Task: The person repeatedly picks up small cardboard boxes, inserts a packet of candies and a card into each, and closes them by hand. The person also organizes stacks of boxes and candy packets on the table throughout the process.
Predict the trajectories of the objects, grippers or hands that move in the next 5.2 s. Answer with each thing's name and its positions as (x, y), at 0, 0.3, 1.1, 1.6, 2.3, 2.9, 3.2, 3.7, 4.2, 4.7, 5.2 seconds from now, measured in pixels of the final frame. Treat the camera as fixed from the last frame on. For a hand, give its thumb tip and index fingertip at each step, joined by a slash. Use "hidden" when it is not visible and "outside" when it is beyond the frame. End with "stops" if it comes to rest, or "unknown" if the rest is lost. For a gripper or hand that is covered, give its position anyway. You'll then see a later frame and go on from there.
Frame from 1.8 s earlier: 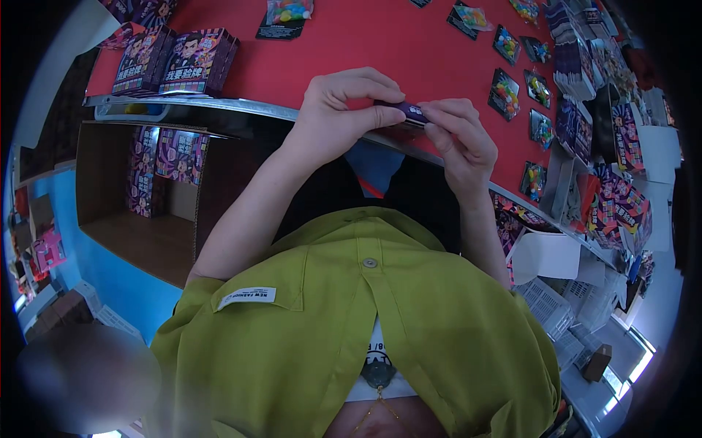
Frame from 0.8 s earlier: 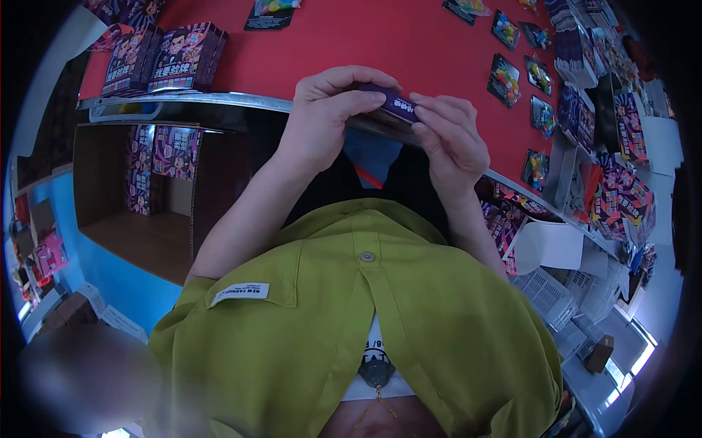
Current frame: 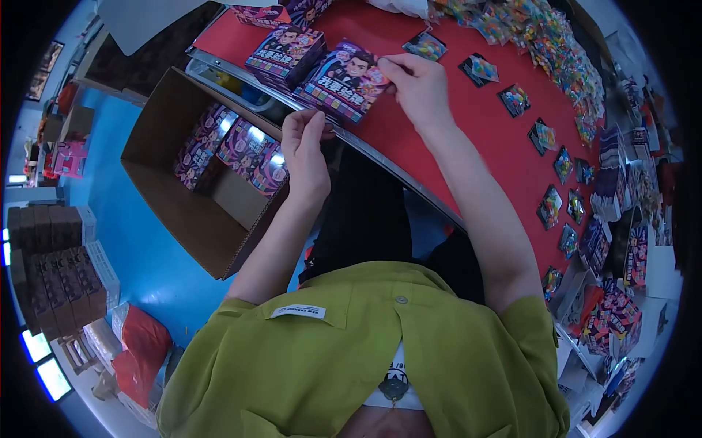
purple printed candy box: hidden hidden (592, 238) (602, 243) (484, 210) (476, 210) (480, 213) (469, 229) (474, 232) (498, 204) (497, 210)
left hand: (315, 111)/(317, 112) (317, 115)/(319, 116) (460, 178)/(462, 183) (465, 190)/(466, 193) (499, 210)/(510, 189) (484, 202)/(486, 193) (485, 188)/(463, 149) (484, 187)/(485, 179) (477, 190)/(484, 180) (487, 177)/(495, 176) (492, 198)/(508, 193)
right hand: (382, 62)/(382, 58) (418, 83)/(426, 70) (590, 241)/(604, 254) (595, 241)/(614, 254) (498, 215)/(518, 184) (515, 201)/(532, 186) (511, 213)/(514, 191) (505, 213)/(500, 199) (484, 247)/(494, 228) (503, 221)/(511, 196) (510, 221)/(520, 197)

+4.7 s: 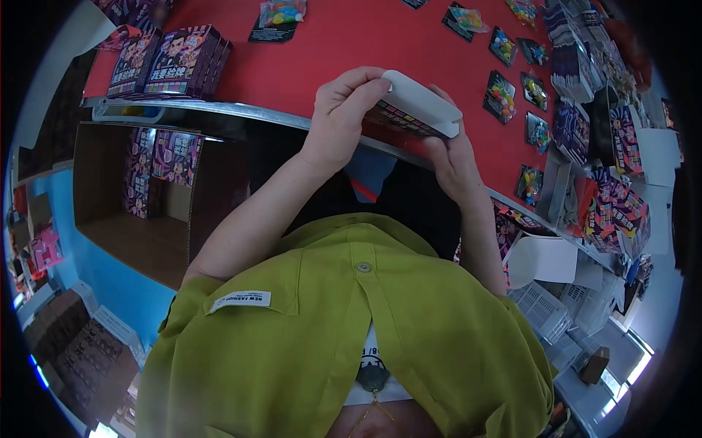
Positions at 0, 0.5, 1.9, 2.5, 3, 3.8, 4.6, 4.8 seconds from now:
purple printed candy box: (415, 109) (412, 117) (276, 88) (254, 71) (284, 86) (385, 92) (393, 98) (394, 99)
candy packet with black card: (278, 20) (278, 20) (278, 20) (289, 19) outside hidden hidden hidden
left hand: (376, 81)/(392, 76) (392, 104)/(412, 90) (251, 60)/(291, 55) (250, 60)/(258, 46) (274, 78)/(303, 59) (392, 134)/(403, 94) (377, 90)/(385, 74) (383, 93)/(391, 81)
right hand: (426, 128)/(432, 94) (433, 126)/(437, 90) (318, 99)/(301, 78) (289, 18)/outside outside (396, 88)/(385, 72) (418, 98)/(416, 67) (421, 96)/(423, 69)

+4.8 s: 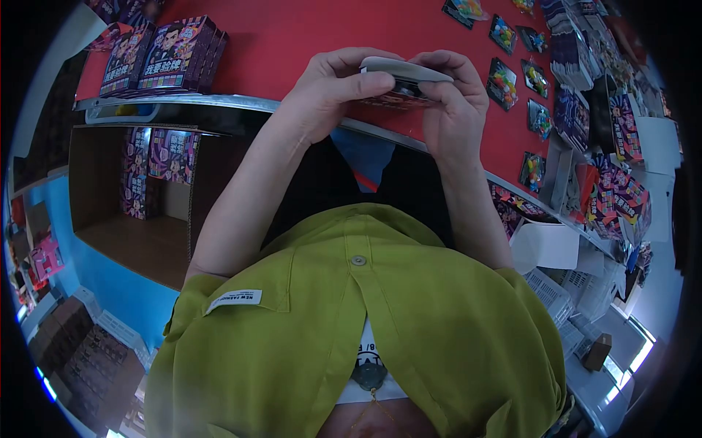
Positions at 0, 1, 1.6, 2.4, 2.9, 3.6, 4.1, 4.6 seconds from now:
purple printed candy box: (401, 85) (395, 91) (395, 100) (160, 61) (163, 53) stops
purple printed candy box: hidden hidden hidden hidden (606, 131) (575, 116) (572, 85) (418, 113)
left hand: (391, 79)/(398, 67) (380, 102)/(392, 76) (376, 106)/(380, 82) (167, 96)/(153, 86) (166, 102)/(146, 109) (339, 88)/(297, 38) (439, 109)/(419, 53) (386, 107)/(407, 74)
right hand: (429, 82)/(430, 55) (410, 103)/(409, 78) (406, 115)/(407, 93) (176, 18)/(187, 18) outside (571, 111)/(588, 126) (555, 97)/(573, 85) (396, 83)/(395, 47)

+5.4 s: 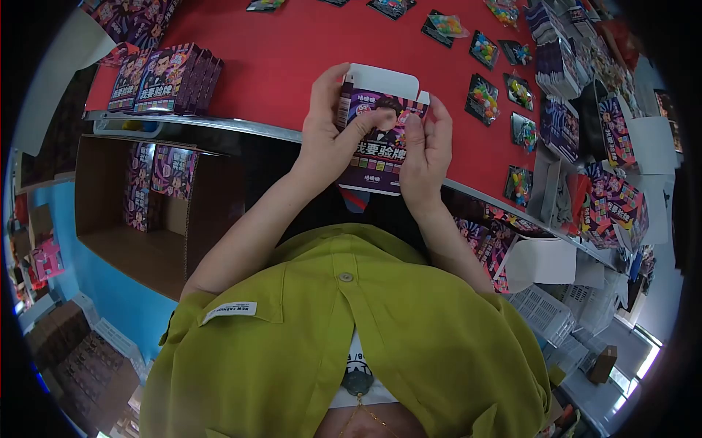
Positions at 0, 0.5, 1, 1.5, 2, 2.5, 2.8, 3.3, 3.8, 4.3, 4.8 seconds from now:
purple printed candy box: (378, 134) (383, 155) (401, 146) (407, 115) (405, 125) (403, 125) (397, 128) (385, 126) (392, 127) (397, 116) (388, 118)
candy packet with black card: (483, 100) (483, 100) (483, 100) (483, 100) (483, 100) (483, 100) (483, 100) (483, 100) (483, 100) (483, 100) (467, 124)
left hand: (376, 109)/(348, 73) (381, 112)/(375, 113) (377, 94)/(390, 93) (392, 106)/(402, 95) (390, 136)/(403, 111) (399, 121)/(407, 107) (386, 111)/(399, 108) (368, 100)/(388, 96) (339, 95)/(351, 80) (380, 112)/(404, 104) (390, 131)/(403, 106)
right hand: (417, 114)/(412, 101) (424, 126)/(414, 111) (417, 157)/(424, 137) (426, 128)/(420, 104) (419, 139)/(421, 118) (421, 132)/(421, 118) (419, 138)/(418, 121) (416, 138)/(418, 119) (418, 137)/(420, 123) (481, 110)/(495, 85) (467, 126)/(483, 105)

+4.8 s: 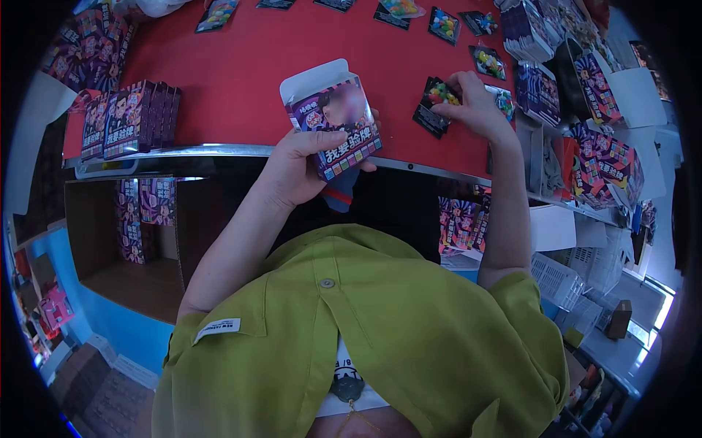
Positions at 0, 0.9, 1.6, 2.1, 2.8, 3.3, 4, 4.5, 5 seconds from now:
purple printed candy box: (333, 123) (359, 155) (331, 119) (353, 123) (342, 114) (355, 116) (346, 130) (349, 134) (352, 100)
candy packet with black card: (437, 105) (396, 72) (371, 77) (360, 83) hidden hidden hidden hidden hidden
left hand: (346, 131)/(360, 101) (364, 159)/(383, 140) (346, 140)/(355, 104) (357, 158)/(370, 114) (354, 149)/(364, 112) (325, 96)/(347, 89) (342, 139)/(347, 114) (340, 138)/(343, 125) (356, 112)/(346, 77)
right hand: (437, 107)/(451, 83) (389, 56)/(394, 43) (352, 89)/(358, 69) (350, 105)/(342, 75) (369, 115)/(357, 106) (389, 107)/(373, 86) (365, 139)/(359, 116) (372, 133)/(365, 116) (369, 95)/(366, 78)

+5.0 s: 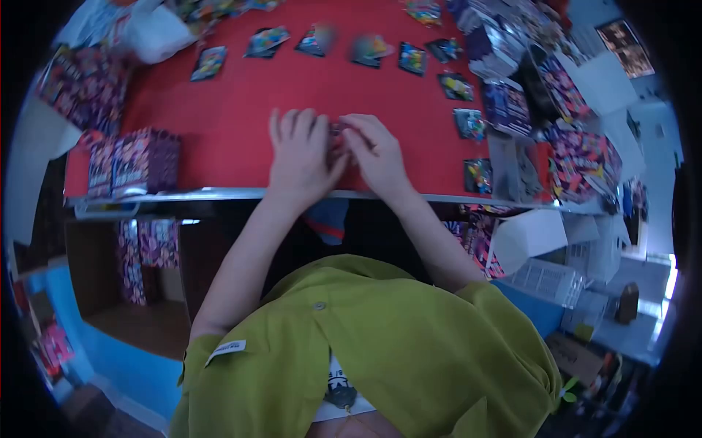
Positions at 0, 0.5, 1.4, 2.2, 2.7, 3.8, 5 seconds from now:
purple printed candy box: (336, 142) (200, 155) (195, 159) stops
purple printed candy box: (508, 106) (505, 105) (531, 102) (289, 192) (314, 178) (347, 175) (337, 173)
left hand: (340, 152)/(329, 122) (216, 148)/(216, 127) (226, 124)/(216, 103) (329, 180)/(336, 161) (319, 148)/(311, 142) (311, 152)/(326, 149) (336, 174)/(337, 149)
right hand: (350, 136)/(346, 121) (511, 106)/(526, 101) (540, 101)/(548, 108) (317, 158)/(307, 137) (344, 152)/(348, 154) (362, 190)/(366, 166) (359, 181)/(357, 163)

